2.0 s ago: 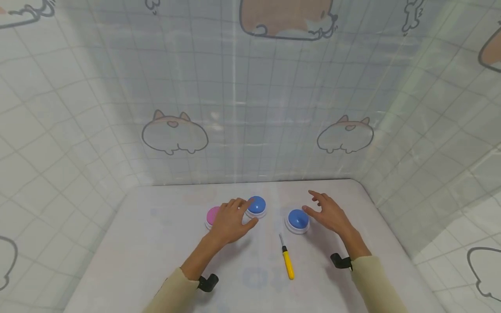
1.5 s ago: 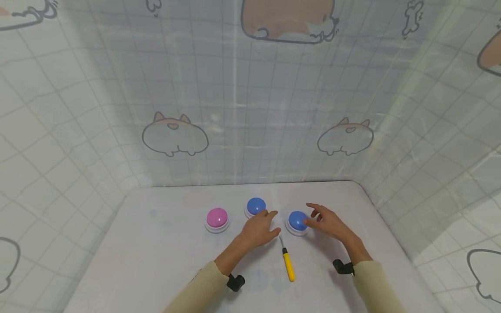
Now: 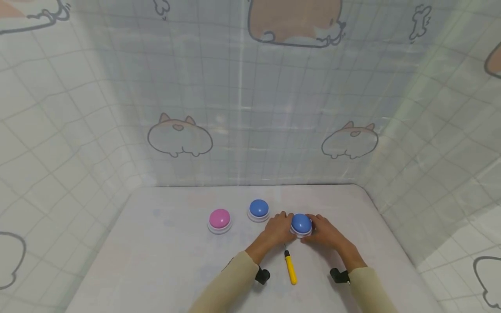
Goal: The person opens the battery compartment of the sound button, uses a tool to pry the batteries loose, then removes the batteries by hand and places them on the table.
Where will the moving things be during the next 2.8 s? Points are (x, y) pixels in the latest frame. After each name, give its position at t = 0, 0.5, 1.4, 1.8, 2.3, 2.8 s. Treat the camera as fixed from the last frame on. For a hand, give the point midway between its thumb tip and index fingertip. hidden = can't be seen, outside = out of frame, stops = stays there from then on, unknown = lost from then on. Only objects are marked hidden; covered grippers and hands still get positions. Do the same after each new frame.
blue sound button with white base: (301, 225) (301, 224) (284, 227) (270, 237) (261, 246) (257, 250)
left hand: (288, 228) (290, 227) (272, 231) (259, 240) (248, 249) (243, 253)
right hand: (298, 230) (297, 229) (280, 233) (267, 242) (258, 251) (256, 255)

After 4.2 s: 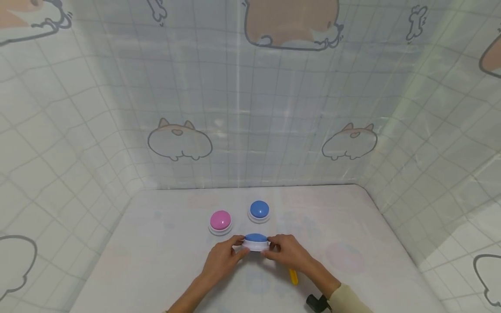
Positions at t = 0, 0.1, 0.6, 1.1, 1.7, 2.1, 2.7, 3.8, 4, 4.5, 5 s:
left hand: (240, 247) (240, 247) (239, 246) (239, 247) (239, 246) (242, 246) (248, 247) stops

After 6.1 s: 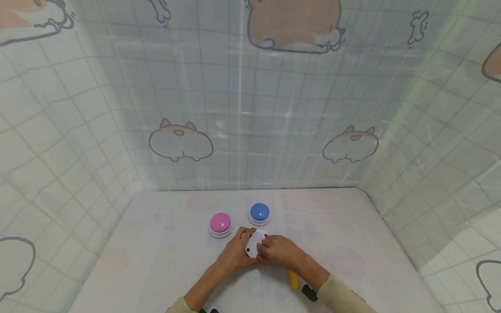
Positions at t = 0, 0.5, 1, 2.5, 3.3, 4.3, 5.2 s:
small white battery cover: (254, 250) (254, 250) (254, 250) (253, 248) (257, 251) (275, 245) (308, 234)
right hand: (250, 258) (250, 259) (250, 260) (249, 256) (250, 259) (269, 249) (303, 238)

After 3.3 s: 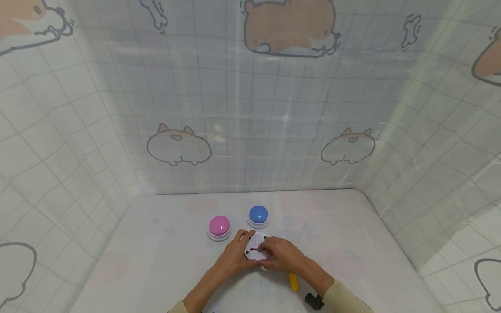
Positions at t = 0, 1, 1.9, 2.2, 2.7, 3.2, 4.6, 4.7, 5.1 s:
small white battery cover: (258, 254) (275, 248) (307, 236) (311, 235) (314, 235) stops
right hand: (251, 262) (269, 252) (303, 240) (307, 239) (310, 239) (308, 237) (279, 275) stops

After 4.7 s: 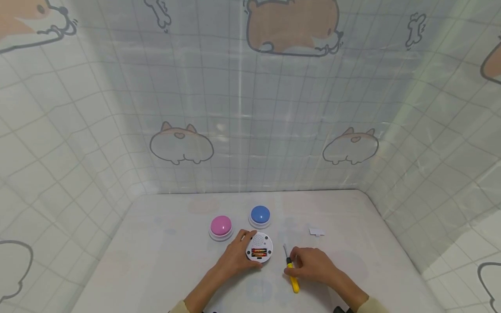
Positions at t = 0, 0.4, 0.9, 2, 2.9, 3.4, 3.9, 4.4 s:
yellow-handled screwdriver: (291, 270) (291, 269) (293, 264) (296, 245) (293, 246) (290, 247) (287, 248) (284, 248)
right hand: (281, 270) (281, 271) (286, 268) (286, 250) (282, 250) (279, 252) (276, 255) (273, 255)

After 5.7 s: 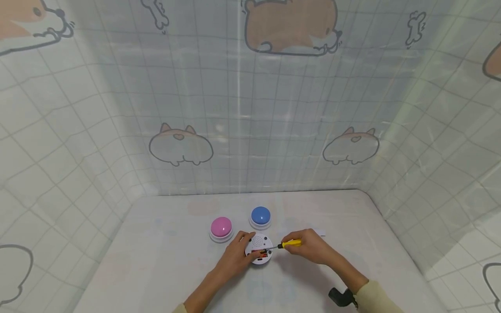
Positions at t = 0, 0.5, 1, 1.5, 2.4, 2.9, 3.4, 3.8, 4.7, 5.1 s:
right hand: (276, 248) (277, 248) (277, 248) (277, 250) (275, 256) (276, 256) (275, 257) (274, 259) (276, 254) (276, 253)

